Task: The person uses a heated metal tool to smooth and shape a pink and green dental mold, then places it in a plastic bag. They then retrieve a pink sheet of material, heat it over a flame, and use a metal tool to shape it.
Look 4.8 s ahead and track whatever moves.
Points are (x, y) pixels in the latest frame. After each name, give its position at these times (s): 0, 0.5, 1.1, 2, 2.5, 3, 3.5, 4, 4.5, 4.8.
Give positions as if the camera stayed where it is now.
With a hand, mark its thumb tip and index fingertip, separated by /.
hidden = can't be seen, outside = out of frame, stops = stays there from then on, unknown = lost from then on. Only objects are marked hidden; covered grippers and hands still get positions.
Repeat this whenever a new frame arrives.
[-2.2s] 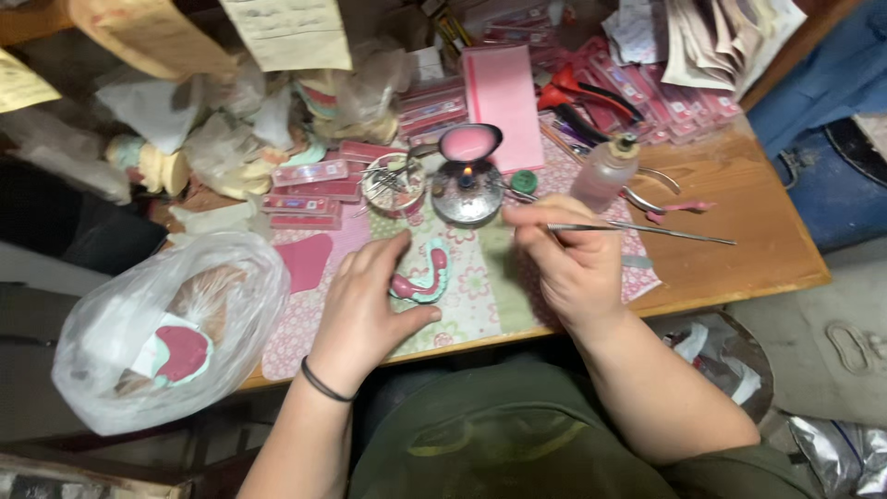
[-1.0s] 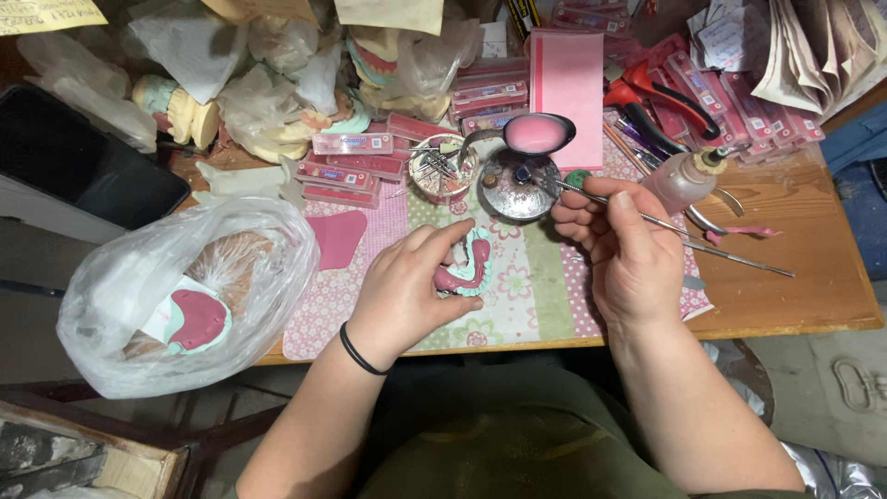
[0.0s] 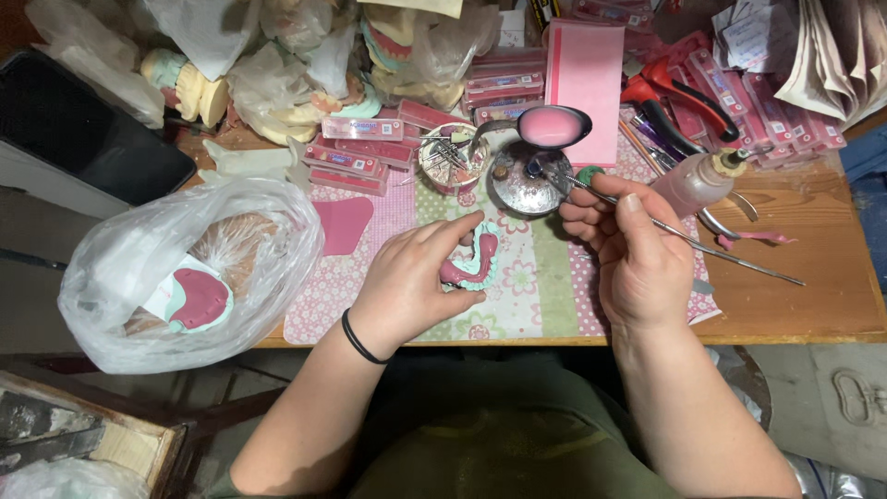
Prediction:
thin metal probe: (617, 205) (615, 206) (617, 206) (574, 291) (573, 295) (585, 281) (619, 226) (610, 227) (610, 249) (554, 327)
left hand: (474, 302)/(481, 220) (475, 302)/(480, 220) (475, 303)/(480, 221) (476, 304)/(481, 223) (475, 303)/(481, 225) (476, 305)/(480, 226) (456, 319)/(474, 211) (459, 319)/(473, 217) (478, 301)/(454, 204) (478, 302)/(452, 204)
right hand: (628, 200)/(599, 179) (628, 200)/(599, 181) (629, 201)/(600, 184) (564, 293)/(543, 278) (564, 291)/(540, 285) (575, 280)/(546, 276) (618, 224)/(595, 197) (608, 227)/(586, 197) (594, 243)/(579, 212) (532, 322)/(517, 311)

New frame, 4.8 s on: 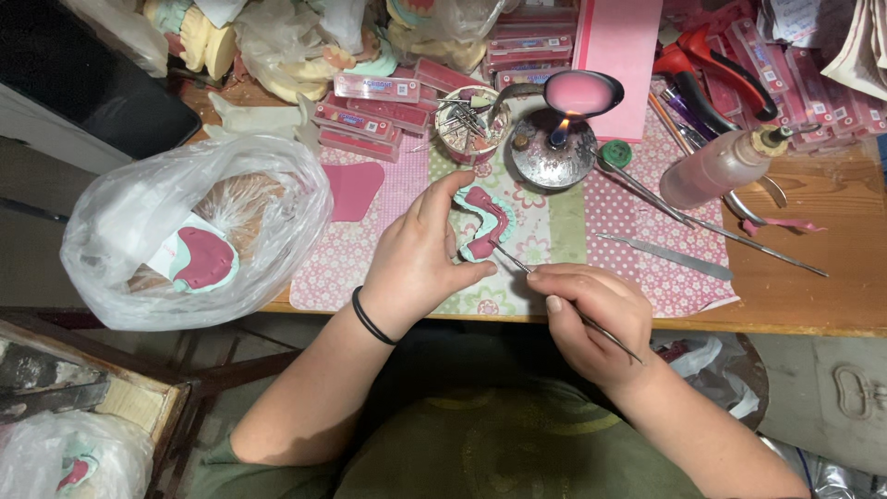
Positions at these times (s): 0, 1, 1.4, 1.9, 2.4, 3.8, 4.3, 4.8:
pink and green dental mold: (484, 223) (485, 225) (485, 222) (479, 226) (481, 224) (475, 227) (475, 230) (462, 208)
thin metal probe: (568, 302) (560, 309) (595, 281) (862, 230) (756, 185) (781, 191) stops
double-ended metal wax spatula: (651, 198) (651, 198) (651, 198) (651, 198) (651, 198) (651, 198) (651, 198) (633, 177)
small pink wax scrap: (787, 225) (787, 225) (787, 225) (787, 225) (787, 225) outside hidden hidden
left hand: (489, 273)/(468, 169) (488, 275)/(466, 174) (489, 274)/(467, 173) (482, 270)/(462, 178) (484, 270)/(465, 176) (486, 269)/(458, 181) (485, 276)/(459, 181) (471, 263)/(427, 144)
right hand: (545, 296)/(530, 284) (539, 298)/(522, 295) (587, 302)/(566, 285) (822, 275)/(821, 260) (768, 194)/(767, 180) outside outside (640, 203)/(640, 200)

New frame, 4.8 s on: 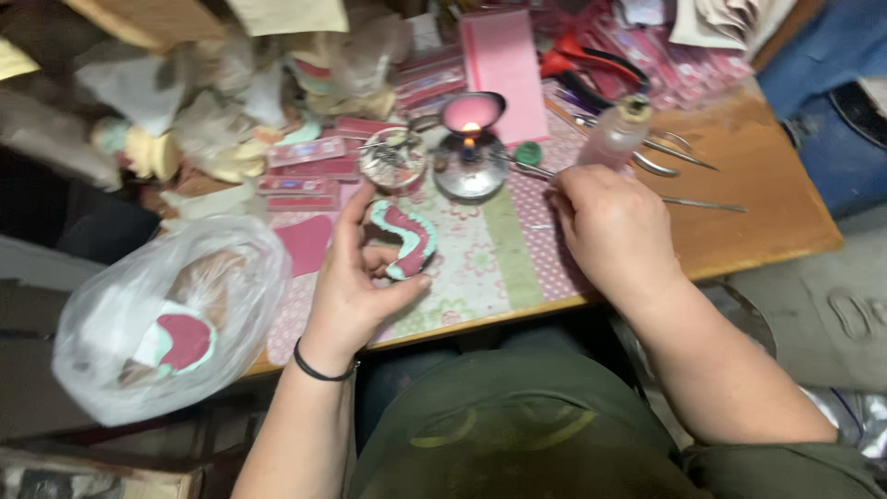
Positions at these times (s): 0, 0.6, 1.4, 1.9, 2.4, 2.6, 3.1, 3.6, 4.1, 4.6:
pink and green dental mold: (407, 238) (395, 169) (407, 179) (408, 175) (412, 176) (412, 176) (411, 177) (411, 178) (418, 181) (419, 182)
double-ended metal wax spatula: (552, 176) (538, 219) (562, 160) (558, 156) (559, 155) (560, 156) (559, 157) (562, 159) (568, 143) (568, 145)
left hand: (426, 283)/(365, 193) (421, 221)/(366, 112) (424, 223)/(386, 120) (421, 231)/(396, 128) (421, 225)/(402, 129) (421, 226)/(401, 127) (420, 224)/(402, 128) (422, 227)/(403, 128) (427, 231)/(410, 133) (427, 231)/(413, 135)
right hand: (559, 196)/(558, 193) (540, 252)/(523, 207) (558, 150)/(536, 145) (555, 146)/(534, 144) (557, 145)/(536, 143) (555, 146)/(535, 143) (552, 148)/(533, 145) (565, 146)/(542, 148) (562, 132)/(545, 130) (559, 135)/(545, 132)

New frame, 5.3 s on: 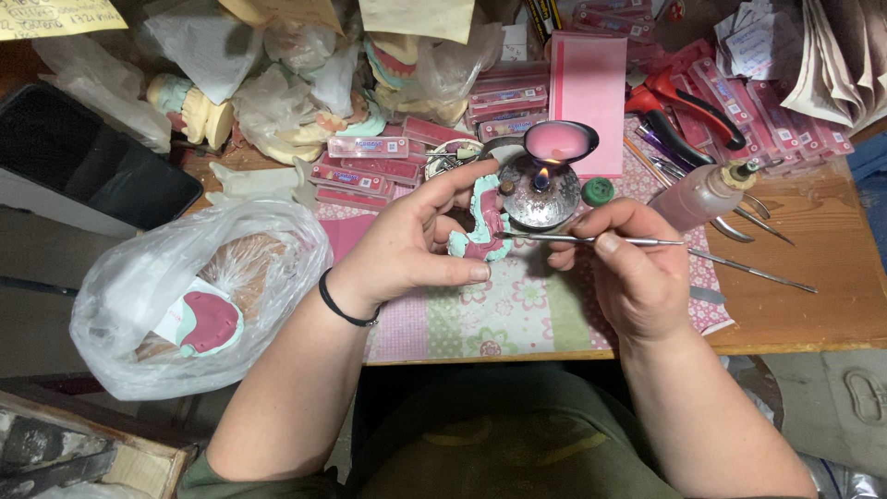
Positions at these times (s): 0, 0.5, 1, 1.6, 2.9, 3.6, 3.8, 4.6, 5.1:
double-ended metal wax spatula: (593, 240) (637, 193) (649, 185) (585, 245) (651, 182) (578, 243) (583, 241) (650, 186) (656, 184)
left hand: (484, 273)/(491, 167) (484, 271)/(492, 167) (475, 253)/(488, 171) (476, 253)/(494, 176) (465, 242)/(499, 184) (478, 248)/(501, 191) (475, 247)/(501, 189) (465, 238)/(500, 188) (465, 237)/(501, 188)
right hand: (598, 238)/(584, 232) (647, 193)/(628, 183) (656, 175)/(640, 171) (592, 251)/(573, 243) (662, 174)/(644, 171) (582, 249)/(568, 237) (587, 248)/(576, 238) (661, 172)/(637, 173) (674, 175)/(651, 173)

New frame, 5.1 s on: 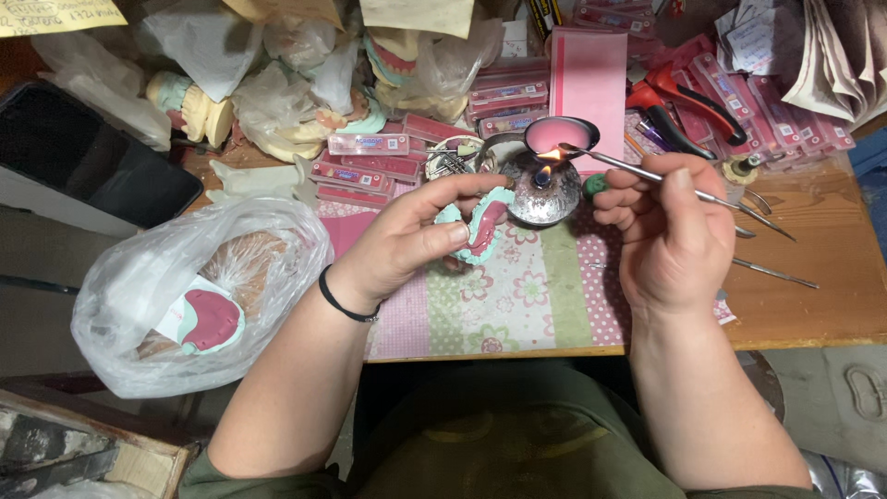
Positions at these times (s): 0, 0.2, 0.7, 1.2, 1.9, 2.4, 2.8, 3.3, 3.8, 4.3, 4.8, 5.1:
double-ended metal wax spatula: (658, 179) (608, 214) (587, 239) (587, 248) (569, 260) (652, 181) (649, 181) (603, 242) (581, 252) (606, 242) (641, 183) (606, 226)
left hand: (468, 232)/(502, 184) (466, 232)/(502, 184) (467, 237)/(501, 178) (460, 230)/(496, 173) (457, 241)/(495, 165) (471, 265)/(481, 156) (478, 271)/(485, 159) (476, 270)/(481, 159) (475, 272)/(478, 163) stops
right hand: (676, 169)/(654, 167) (635, 207)/(613, 205) (596, 241)/(577, 232) (593, 256)/(579, 245) (585, 276)/(564, 261) (671, 167)/(646, 167) (666, 168)/(641, 171) (611, 241)/(592, 230) (599, 257)/(578, 247) (612, 247)/(597, 234) (661, 171)/(638, 171) (627, 224)/(599, 215)

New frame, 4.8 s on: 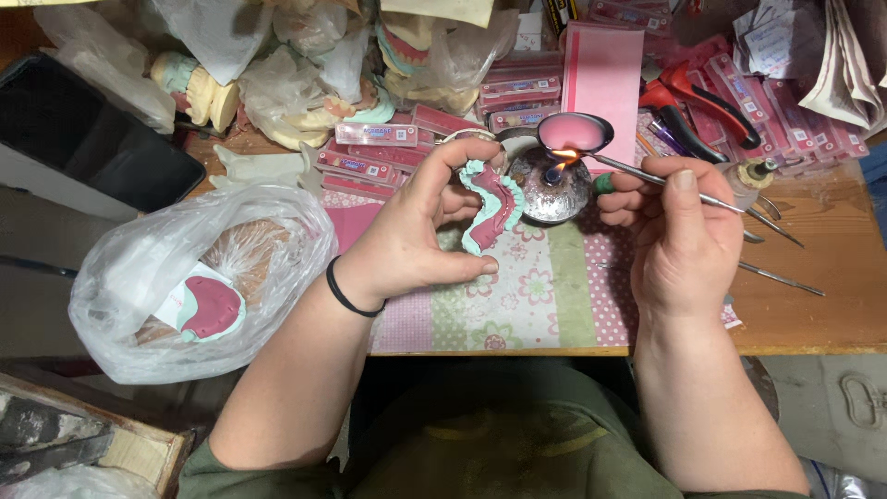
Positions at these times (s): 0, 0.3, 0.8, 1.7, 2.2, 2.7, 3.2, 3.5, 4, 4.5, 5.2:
pink and green dental mold: (493, 207) (492, 207) (491, 206) (487, 203) (486, 203) (490, 204) (489, 202) (485, 196) (492, 215) (510, 250) (486, 224)
double-ended metal wax spatula: (658, 182) (621, 224) (588, 242) (598, 260) (596, 259) (603, 246) (644, 235) (683, 197) (618, 213) (653, 266) (687, 255)
round metal spirit burner: (550, 187) (550, 187) (550, 187) (550, 187) (550, 187) (550, 187) (550, 187) (550, 187) (550, 187) (564, 213) (569, 225)
left hand: (495, 266)/(491, 157) (491, 265)/(490, 160) (492, 264)/(489, 162) (493, 262)/(484, 160) (494, 262)/(485, 163) (492, 266)/(485, 161) (490, 257)/(490, 156) (486, 253)/(480, 141) (487, 274)/(490, 163) (499, 309)/(534, 195) (472, 284)/(492, 169)
right hand: (680, 170)/(655, 170) (645, 223)/(614, 213) (602, 252)/(579, 237) (606, 266)/(584, 255) (607, 266)/(585, 255) (613, 254)/(596, 241) (647, 236)/(632, 223) (693, 188)/(679, 187) (628, 190)/(617, 210) (671, 244)/(644, 260) (669, 255)/(666, 244)

